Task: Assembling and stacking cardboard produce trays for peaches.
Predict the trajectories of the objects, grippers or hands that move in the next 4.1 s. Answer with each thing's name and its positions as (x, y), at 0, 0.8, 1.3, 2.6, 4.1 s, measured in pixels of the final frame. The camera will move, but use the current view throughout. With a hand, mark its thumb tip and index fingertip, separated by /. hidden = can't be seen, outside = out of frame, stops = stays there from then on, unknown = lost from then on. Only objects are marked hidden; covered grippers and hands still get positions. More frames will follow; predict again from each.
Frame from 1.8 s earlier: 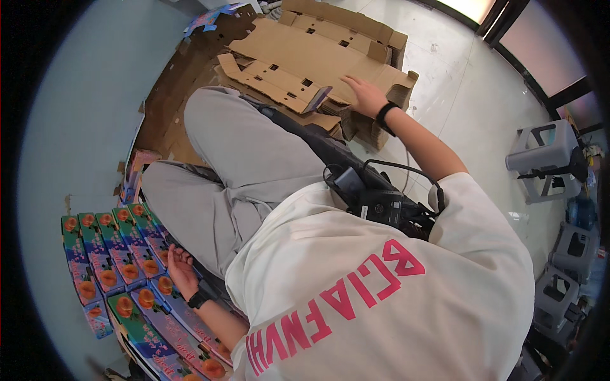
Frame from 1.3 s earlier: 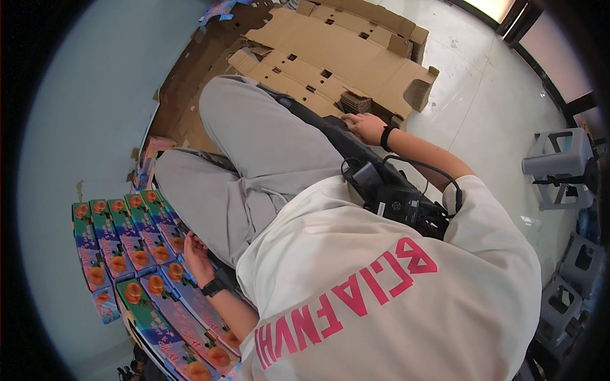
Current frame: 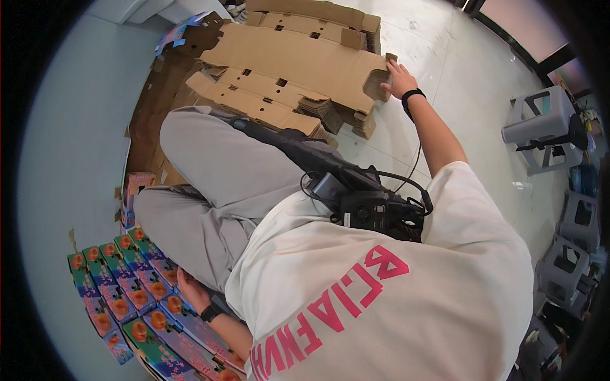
flattened brown cardboard tray: (294, 62) (298, 62) (298, 63) (274, 67) (274, 67)
colorful peach-print cardboard tray: (160, 354) (160, 354) (160, 354) (160, 354) outside
left hand: (178, 270)/(180, 261) (177, 271)/(181, 262) (177, 272)/(181, 263) (174, 339)/(162, 341) outside
right hand: (383, 87)/(388, 63) (377, 87)/(386, 65) (368, 112)/(377, 72) (370, 103)/(371, 73) (368, 105)/(363, 80)

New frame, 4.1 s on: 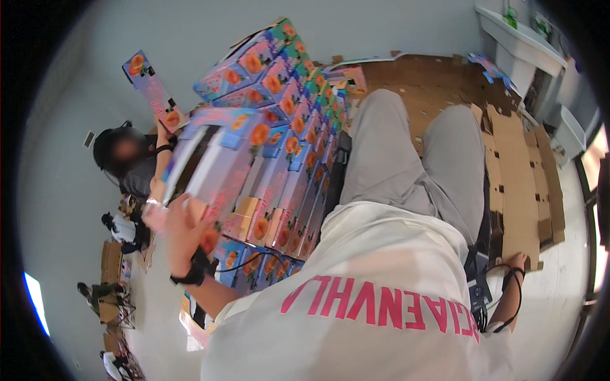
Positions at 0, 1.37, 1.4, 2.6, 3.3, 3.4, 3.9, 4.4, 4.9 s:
colorful peach-print cardboard tray: (210, 170) (427, 129) (426, 131) (431, 146) (428, 146) (430, 147) (430, 145) (433, 156) (431, 169)
left hand: (207, 220)/(186, 195) (385, 168)/(392, 140) (385, 167)/(392, 140) (393, 110)/(391, 87) (392, 97)/(388, 75) (390, 94)/(385, 72) (362, 114)/(346, 89) (298, 133)/(301, 126) (303, 133)/(304, 127)
right hand: (499, 264)/(515, 251) (459, 183)/(464, 151) (457, 185)/(462, 151) (463, 121)/(461, 98) (467, 121)/(466, 97) (469, 121)/(469, 97) (487, 148)/(504, 108) (538, 187)/(539, 188) (524, 218)/(527, 217)

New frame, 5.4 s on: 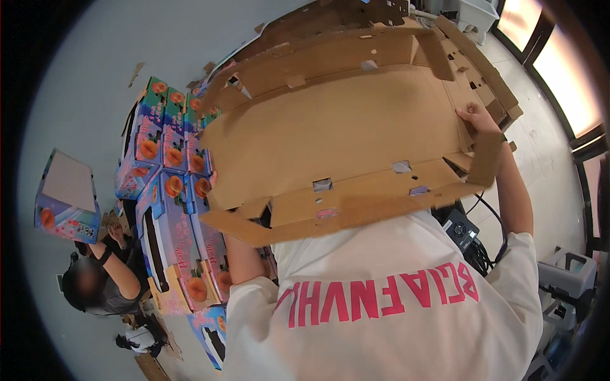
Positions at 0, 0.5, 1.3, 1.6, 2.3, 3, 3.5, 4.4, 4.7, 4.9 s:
colorful peach-print cardboard tray: (334, 133) (348, 127) (442, 63) (453, 87) (458, 87) (446, 79) (455, 88) (468, 96) (439, 87) (439, 87)
left hand: (222, 172)/(220, 166) (235, 183)/(236, 178) (242, 169)/(253, 165) (244, 168)/(253, 164) (242, 169)/(252, 165) (243, 169)/(251, 164) (239, 168)/(247, 164) (232, 168)/(239, 164) (248, 168)/(257, 167) (231, 180)/(230, 174)
right hand: (455, 109)/(465, 116) (447, 129)/(440, 136) (487, 130)/(482, 133) (479, 145)/(481, 148) (486, 152)/(488, 154) (483, 133)/(488, 138) (479, 143)/(484, 145) (468, 166)/(473, 163) (474, 160)/(481, 156) (477, 143)/(483, 140)

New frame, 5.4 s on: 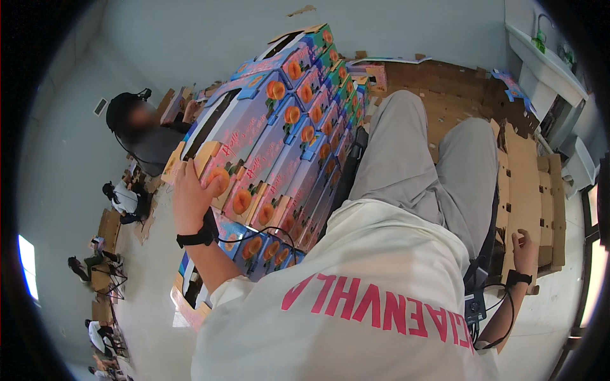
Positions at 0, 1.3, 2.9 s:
colorful peach-print cardboard tray: (227, 138) (298, 86) (450, 162)
left hand: (215, 178)/(190, 159) (258, 179)/(230, 137) (409, 117)/(413, 86)
right hand: (516, 235)/(519, 232) (518, 232)/(520, 226) (498, 151)/(509, 117)

